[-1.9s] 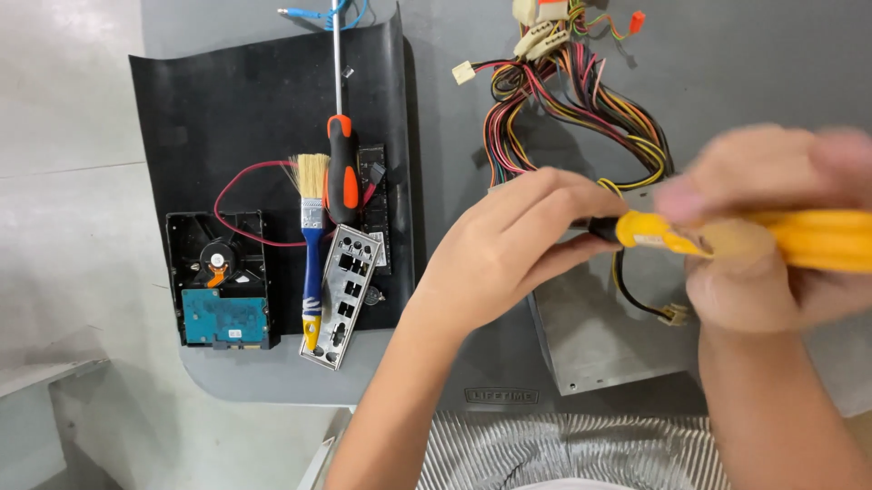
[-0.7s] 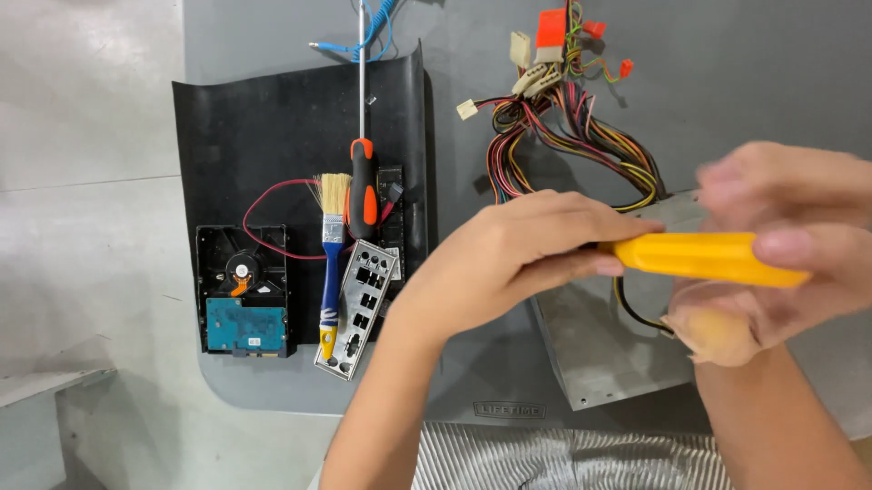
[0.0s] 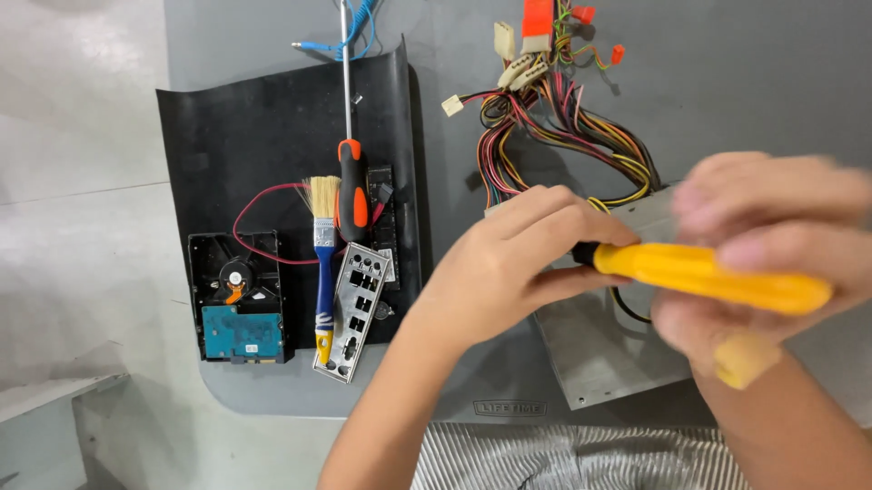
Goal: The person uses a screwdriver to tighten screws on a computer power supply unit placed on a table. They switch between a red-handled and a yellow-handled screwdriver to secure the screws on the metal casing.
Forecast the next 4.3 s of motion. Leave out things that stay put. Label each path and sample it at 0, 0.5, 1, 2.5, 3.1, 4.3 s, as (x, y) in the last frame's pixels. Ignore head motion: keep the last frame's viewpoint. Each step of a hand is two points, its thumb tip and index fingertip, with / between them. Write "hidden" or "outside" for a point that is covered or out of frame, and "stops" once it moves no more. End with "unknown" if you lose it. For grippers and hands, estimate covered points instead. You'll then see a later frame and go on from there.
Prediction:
yellow-handled screwdriver: (668, 267) (682, 237) (853, 190) (781, 222) (702, 223) (732, 193)
grey power supply unit with cables: (616, 302) (616, 302) (616, 302) (648, 289) (634, 290) (626, 285)
left hand: (618, 272)/(623, 237) (522, 261)/(529, 232) (537, 240)/(544, 222) (550, 213)/(543, 197) (543, 206)/(542, 190) (580, 329)/(522, 204)
right hand: (723, 288)/(740, 247) (769, 264)/(755, 249) outside (656, 340)/(738, 269) (675, 404)/(699, 269) (676, 418)/(710, 286)

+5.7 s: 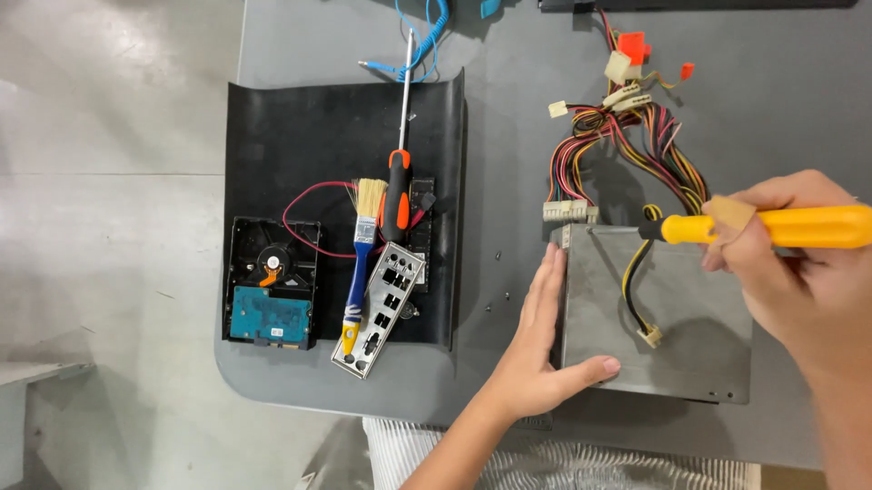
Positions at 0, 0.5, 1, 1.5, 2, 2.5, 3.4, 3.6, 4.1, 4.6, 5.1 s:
yellow-handled screwdriver: (715, 229) (691, 263) (674, 251) (671, 234) (648, 253) (575, 215) (603, 170) (626, 163) (739, 254) (718, 249) (723, 238)
left hand: (614, 367)/(559, 252) (606, 368)/(556, 259) (607, 365)/(559, 260) (608, 358)/(559, 256) (603, 357)/(557, 254) (598, 366)/(551, 259) (593, 366)/(552, 260) (591, 366)/(551, 259) (570, 359)/(554, 268) (579, 353)/(557, 266) (578, 354)/(556, 267)
right hand: (729, 216)/(725, 222) (709, 284)/(711, 250) (657, 288)/(728, 230) (776, 242)/(715, 252) (727, 268)/(701, 265) (586, 243)/(630, 235) (601, 226)/(614, 185) (608, 223)/(661, 194) (772, 267)/(746, 253) (753, 259)/(736, 254) (752, 245)/(737, 246)

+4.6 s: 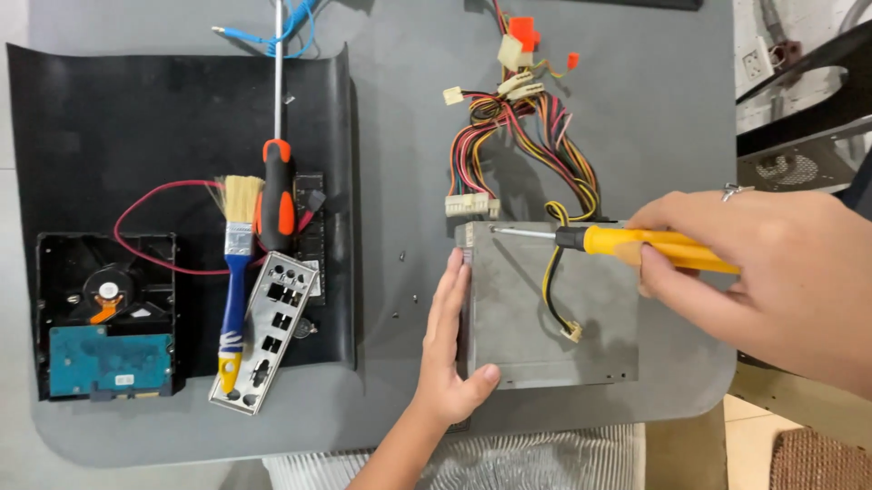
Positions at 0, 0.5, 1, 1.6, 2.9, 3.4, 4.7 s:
yellow-handled screwdriver: (620, 244) (625, 233) (585, 189) (470, 210) (632, 144) (713, 311) (706, 346)
left hand: (495, 367)/(466, 269) (493, 368)/(465, 270) (492, 368)/(464, 270) (482, 373)/(458, 272) (444, 344)/(452, 275) (505, 254)/(494, 220) (515, 234)/(522, 215)
right hand: (652, 253)/(635, 248) (652, 241)/(637, 241) (583, 254)/(608, 212) (503, 236)/(516, 223) (610, 214)/(629, 196) (669, 323)/(665, 322) (634, 365)/(672, 357)

